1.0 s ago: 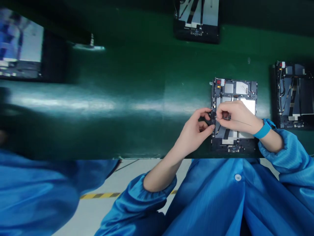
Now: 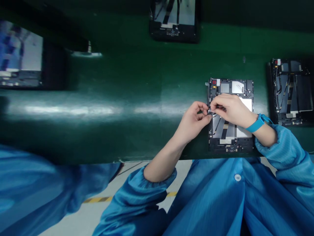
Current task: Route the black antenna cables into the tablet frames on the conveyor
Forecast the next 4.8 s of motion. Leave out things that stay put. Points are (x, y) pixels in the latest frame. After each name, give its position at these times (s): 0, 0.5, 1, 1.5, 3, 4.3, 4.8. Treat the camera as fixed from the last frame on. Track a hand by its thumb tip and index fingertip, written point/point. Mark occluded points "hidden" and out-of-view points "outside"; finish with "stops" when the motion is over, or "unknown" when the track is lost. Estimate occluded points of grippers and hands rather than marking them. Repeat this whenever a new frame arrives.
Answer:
open black tablet frame with silver panel: (174, 12) (174, 12) (174, 12) (174, 12) (174, 12) (210, 38) (230, 127)
left hand: (213, 118)/(207, 111) (211, 117)/(207, 109) (211, 111)/(205, 103) (211, 101)/(203, 91) (80, 65)/(71, 54) (203, 62)/(195, 65) (211, 125)/(206, 126)
right hand: (215, 108)/(213, 113) (216, 102)/(213, 106) (216, 99)/(213, 102) (218, 92)/(215, 88) (222, 114)/(218, 107) (244, 96)/(246, 88) (239, 94)/(239, 87)

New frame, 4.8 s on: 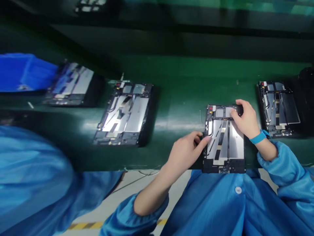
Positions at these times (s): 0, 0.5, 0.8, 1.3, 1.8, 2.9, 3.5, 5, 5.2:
left hand: (208, 137)/(204, 139) (206, 125)/(205, 123) (208, 124)/(205, 121) (208, 124)/(205, 121) (206, 118)/(205, 122) (217, 131)/(218, 127) (217, 128)/(216, 128) (232, 117)/(233, 120) (237, 118)/(240, 118)
right hand: (233, 109)/(234, 103) (221, 105)/(221, 107) (226, 119)/(223, 122) (224, 127)/(223, 130) (227, 128)/(223, 129) (237, 122)/(234, 123) (243, 119)/(244, 119) (243, 118)/(248, 118) (241, 117)/(249, 117)

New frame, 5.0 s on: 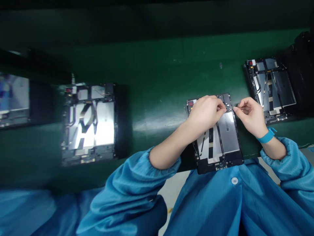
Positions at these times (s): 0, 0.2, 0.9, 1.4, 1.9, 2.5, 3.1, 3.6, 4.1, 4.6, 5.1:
left hand: (221, 108)/(223, 112) (227, 109)/(230, 108) (225, 105)/(225, 108) (225, 105)/(225, 108) (224, 104)/(225, 108) (219, 105)/(221, 108) (220, 104)/(221, 108) (207, 101)/(209, 92) (188, 136)/(189, 135) (195, 149)/(188, 147) (198, 148)/(189, 147)
right hand: (234, 108)/(239, 107) (231, 107)/(239, 106) (225, 109)/(232, 102) (225, 109)/(232, 104) (225, 109)/(233, 104) (227, 109)/(234, 103) (227, 109)/(234, 103) (228, 108)/(233, 103) (203, 131)/(200, 127) (207, 137)/(206, 144) (195, 130)/(194, 137)

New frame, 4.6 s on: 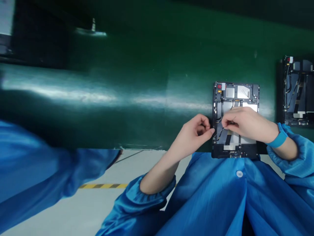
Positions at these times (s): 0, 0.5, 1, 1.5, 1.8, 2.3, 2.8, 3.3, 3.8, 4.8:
left hand: (214, 131)/(207, 128) (216, 130)/(207, 128) (216, 123)/(205, 122) (214, 125)/(204, 120) (214, 116)/(207, 111) (213, 117)/(207, 108) (213, 108)/(206, 97) (218, 102)/(208, 95) (218, 97)/(209, 96) (219, 118)/(215, 99)
right hand: (226, 123)/(225, 129) (217, 113)/(214, 120) (216, 112)/(211, 118) (217, 108)/(212, 115) (218, 103)/(212, 109) (217, 102)/(211, 107) (219, 98)/(213, 97) (223, 98)/(215, 95) (244, 94)/(246, 84) (267, 96)/(263, 84)

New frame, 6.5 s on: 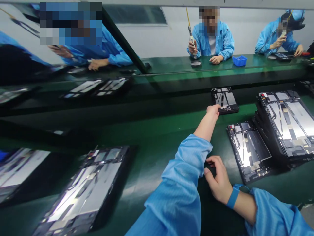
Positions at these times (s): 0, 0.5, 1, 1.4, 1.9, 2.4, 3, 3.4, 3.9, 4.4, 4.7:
open black tablet frame with silver panel: (225, 100) (218, 100) (201, 184) (211, 192) stops
left hand: (219, 101)/(218, 104) (211, 102)/(211, 103) (181, 220)/(185, 209) (191, 190)/(192, 186) (191, 187)/(195, 188) (186, 182)/(188, 177) (190, 180)/(188, 174) (190, 177)/(188, 174) stops
right hand: (206, 170)/(205, 162) (207, 169)/(205, 163) (214, 171)/(212, 162) (206, 152)/(214, 149) (207, 155)/(205, 155) (208, 178)/(206, 183) stops

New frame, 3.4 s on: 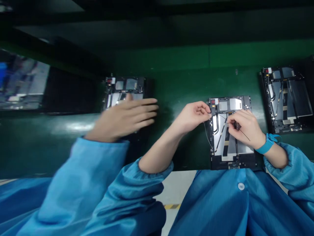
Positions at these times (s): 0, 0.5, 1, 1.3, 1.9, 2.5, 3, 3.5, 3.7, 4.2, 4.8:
open black tablet frame with silver panel: (232, 133) (232, 133) (232, 133) (232, 133) (232, 133) (232, 133) (222, 134) stops
left hand: (213, 117)/(209, 114) (212, 118)/(209, 115) (213, 119)/(209, 114) (212, 117)/(209, 115) (211, 110)/(211, 116) (210, 112)/(210, 110) (217, 126)/(218, 121) (226, 123)/(223, 119) (223, 125)/(223, 121) (232, 116)/(233, 118) (236, 113)/(237, 115)
right hand: (232, 123)/(229, 126) (232, 122)/(228, 126) (232, 123)/(228, 126) (232, 122)/(228, 125) (234, 124)/(229, 126) (239, 127)/(240, 125) (238, 117)/(231, 118) (244, 118)/(246, 116) (245, 118)/(245, 116) (245, 119)/(246, 115) (245, 116)/(250, 114)

